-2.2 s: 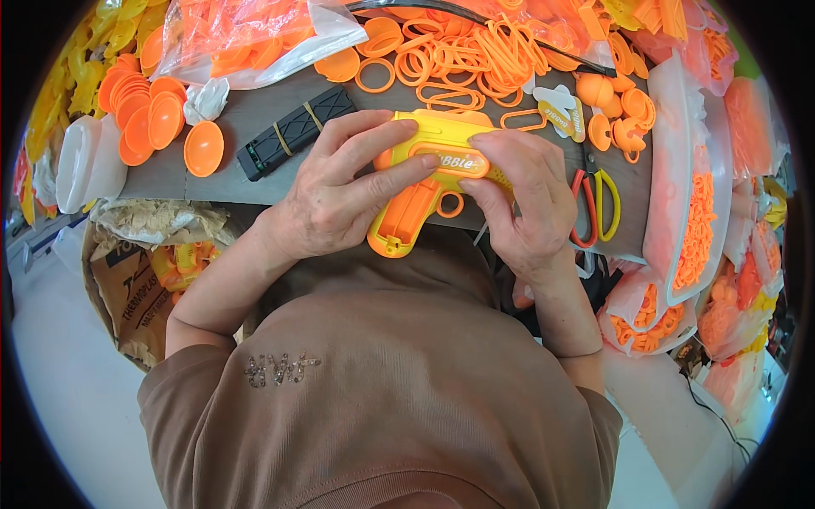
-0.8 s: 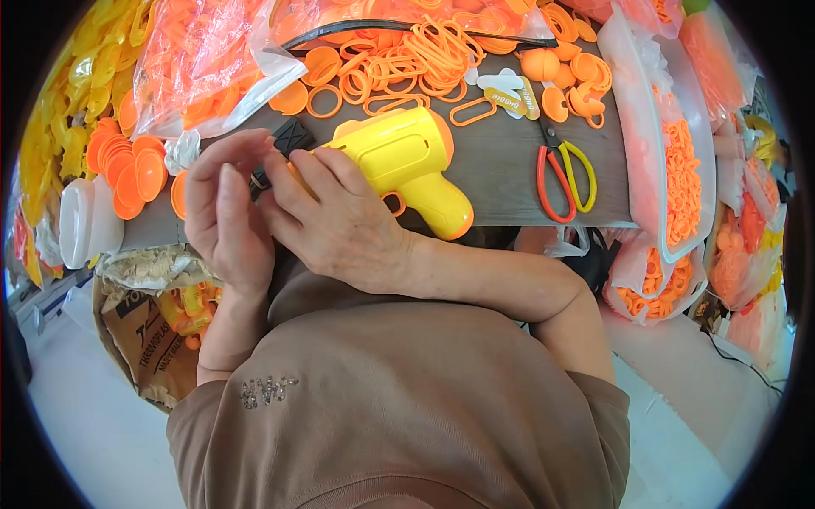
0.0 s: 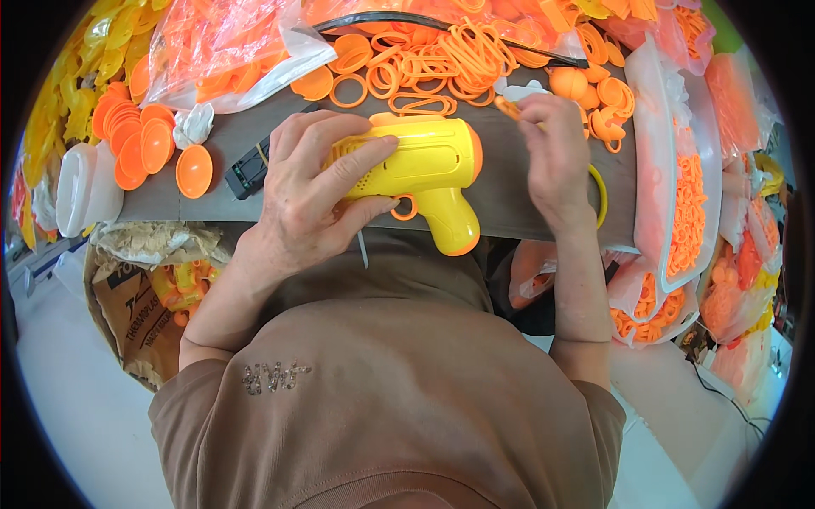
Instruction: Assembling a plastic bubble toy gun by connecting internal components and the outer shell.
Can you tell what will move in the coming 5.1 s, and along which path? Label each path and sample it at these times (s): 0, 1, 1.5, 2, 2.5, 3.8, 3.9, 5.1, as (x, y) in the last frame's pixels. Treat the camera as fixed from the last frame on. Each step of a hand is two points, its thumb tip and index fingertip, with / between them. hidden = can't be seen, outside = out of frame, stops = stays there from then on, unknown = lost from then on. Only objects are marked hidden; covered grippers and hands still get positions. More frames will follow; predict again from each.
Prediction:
assembled yellow bubble gun: (410, 159) (399, 158) (413, 163) (403, 181) (403, 181) (406, 164) stops
orange oval trim ring: (508, 108) (458, 140) (425, 163) hidden hidden (429, 165) stops
yellow BUBBLE sticker: (530, 116) (530, 116) (520, 115) (502, 140) (450, 192) (433, 163) stops
left hand: (380, 199)/(391, 143) (379, 200)/(401, 166) (381, 198)/(394, 141) (474, 179)/(480, 135) (442, 205)/(449, 176) (369, 201)/(401, 167) (369, 202)/(400, 167) (360, 202)/(407, 172)
right hand: (523, 124)/(523, 118) (444, 164)/(423, 142) (533, 118)/(540, 112) (504, 143)/(511, 136) (476, 213)/(479, 200) (457, 177)/(476, 115) (459, 177)/(477, 115) (461, 153)/(450, 123)

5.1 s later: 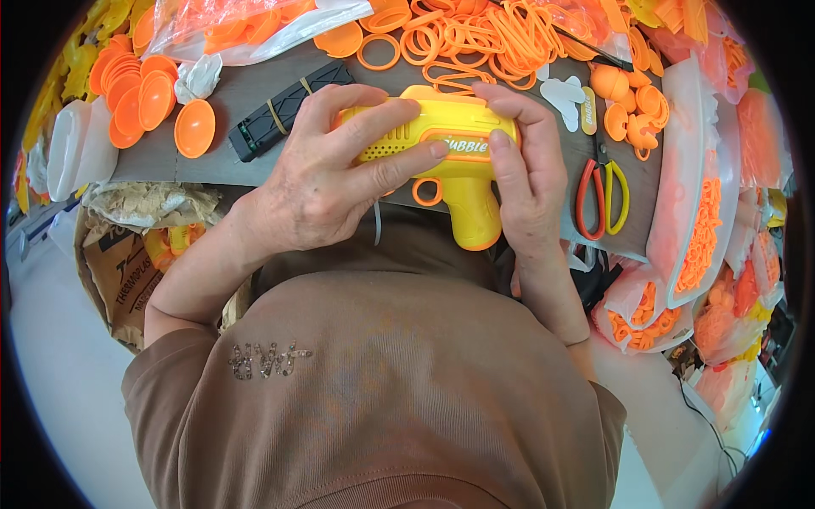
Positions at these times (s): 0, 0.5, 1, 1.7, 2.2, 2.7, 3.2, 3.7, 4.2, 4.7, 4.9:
assembled yellow bubble gun: (439, 143) (478, 163) (281, 239) hidden hidden hidden hidden hidden hidden hidden hidden
orange oval trim ring: (458, 145) (499, 173) hidden hidden hidden hidden hidden hidden hidden hidden hidden
yellow BUBBLE sticker: (463, 145) (499, 172) hidden hidden hidden hidden hidden hidden hidden hidden hidden
yellow gun half shell: hidden hidden hidden hidden hidden hidden (430, 145) (444, 98) (444, 91) stops
left hand: (380, 174)/(440, 149) (430, 190)/(455, 103) (286, 283)/(268, 199) (153, 107)/(146, 85) unknown
right hand: (499, 136)/(490, 102) (522, 174)/(534, 102) (305, 281)/(246, 201) (395, 215)/(385, 163) (460, 138)/(473, 75) (526, 151)/(541, 112) (589, 115)/(608, 81) unknown

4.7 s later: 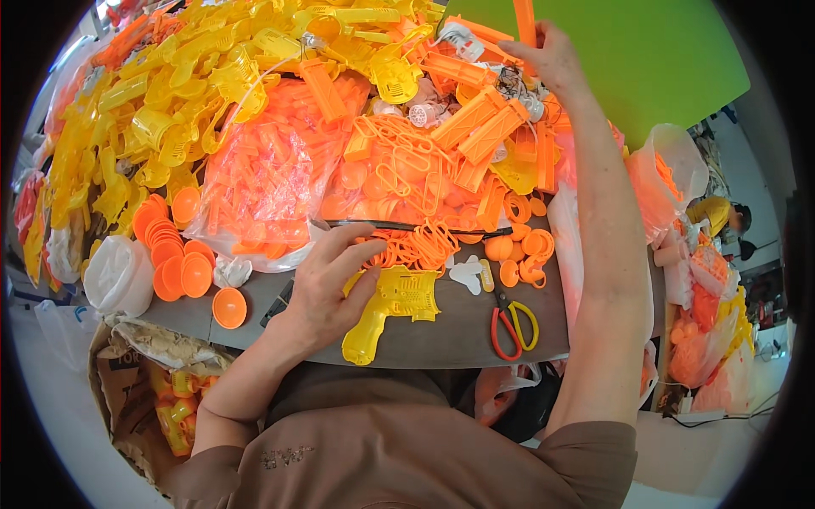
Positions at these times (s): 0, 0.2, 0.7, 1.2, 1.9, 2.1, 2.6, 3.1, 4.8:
orange wired battery compartment: (525, 22) (533, 29) (532, 38) (497, 34) (514, 46) (518, 52) (515, 59) (511, 69) (601, 109)
orange battery compartment: (458, 71) (458, 71) (479, 71) (524, 104) (467, 97) (482, 70) (502, 91) hidden hidden
left hand: (373, 273)/(379, 248) (400, 231)/(410, 207) (454, 81)/(458, 59) (509, 134)/(494, 102) (445, 106)/(440, 90) (465, 83)/(455, 72) (485, 108)/(484, 92) (490, 55)/(485, 53) (340, 122)/(386, 125)
right hand: (503, 40)/(525, 32) (502, 44)/(524, 37) (502, 39)/(518, 39) (474, 2)/outside (496, 19)/(510, 13) (501, 27)/(515, 21) outside (485, 20)/(503, 3) (631, 133)/(554, 67)

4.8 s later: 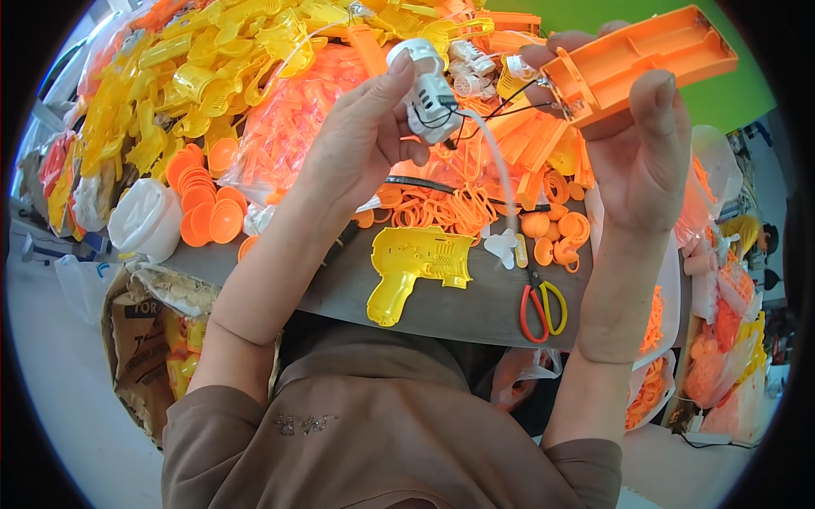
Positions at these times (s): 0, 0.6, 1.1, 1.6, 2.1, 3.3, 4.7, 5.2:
white motor pump with tube: (428, 95) (417, 97) (420, 102) (420, 109) (424, 102) (380, 92) (460, 154) (442, 208)
orange wired battery compartment: (641, 66) (512, 123) (501, 129) (486, 138) (466, 150) (499, 123) hidden hidden
left hand: (393, 63)/(437, 75) (424, 89)/(432, 95) (427, 96)/(436, 103) (431, 101)/(439, 108) (429, 95)/(433, 103) (390, 90)/(390, 102) (475, 172)/(465, 165) (455, 227)/(442, 203)
right hand: (668, 83)/(596, 27) (504, 75)/(517, 80) (455, 122)/(452, 100) (456, 145)/(448, 127) (435, 218)/(431, 199) (465, 122)/(446, 129) (466, 214)/(463, 215) (438, 264)/(443, 270)

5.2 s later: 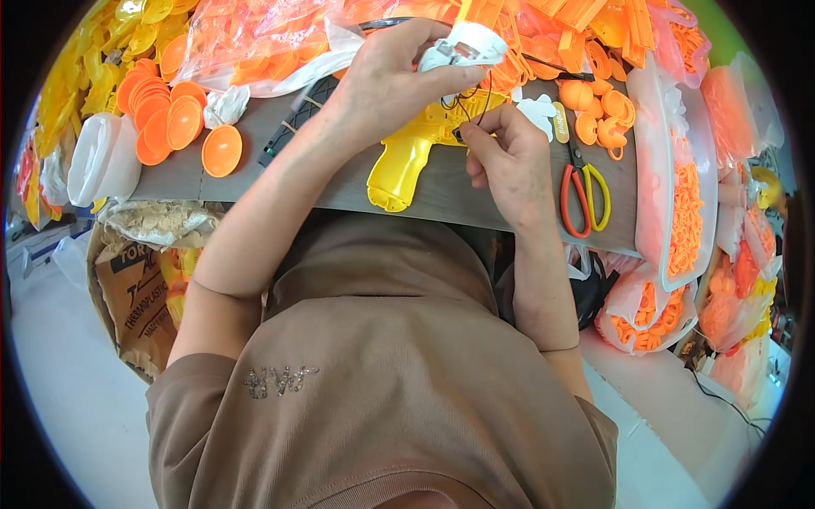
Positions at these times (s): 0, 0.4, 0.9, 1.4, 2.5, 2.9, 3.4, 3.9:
yellow gun half shell: (420, 134) (427, 146) (427, 157) (421, 164) (434, 155) (436, 153) (415, 128) (415, 128)
white motor pump with tube: (461, 53) (442, 65) (446, 67) (429, 69) (463, 77) (482, 88) (495, 91) (508, 91)
left hand: (481, 75)/(459, 50) (461, 87)/(435, 63) (459, 89)/(436, 56) (457, 108)/(440, 56) (468, 102)/(455, 62) (477, 114)/(465, 71) (477, 124)/(476, 69) (476, 246)/(506, 229)
right hand: (458, 129)/(464, 137) (466, 124)/(468, 132) (467, 126)/(477, 137) (455, 125)/(472, 136) (470, 146)/(486, 124) (469, 159)/(465, 131) (494, 96)/(508, 61) (543, 91)/(537, 64)

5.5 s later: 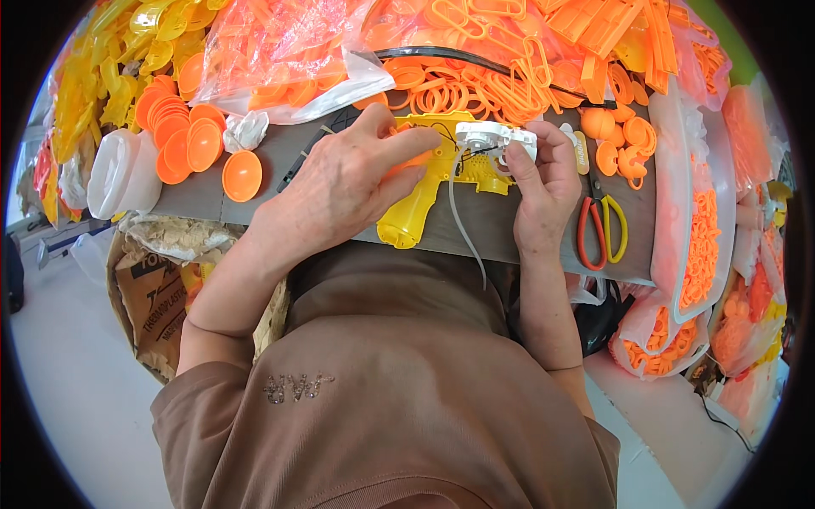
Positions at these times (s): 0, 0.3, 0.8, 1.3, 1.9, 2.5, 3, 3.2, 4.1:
orange wired battery compartment: (407, 160) (402, 157) (401, 161) (393, 152) (394, 154) (409, 153) (408, 179) stops
left hand: (415, 176)/(431, 142) (414, 170)/(424, 131) (409, 176)/(413, 134) (407, 177)/(398, 127) (405, 167)/(410, 122) (412, 161)/(420, 129) (430, 148)/(426, 106) (420, 145)/(421, 114) (419, 146)/(428, 116)

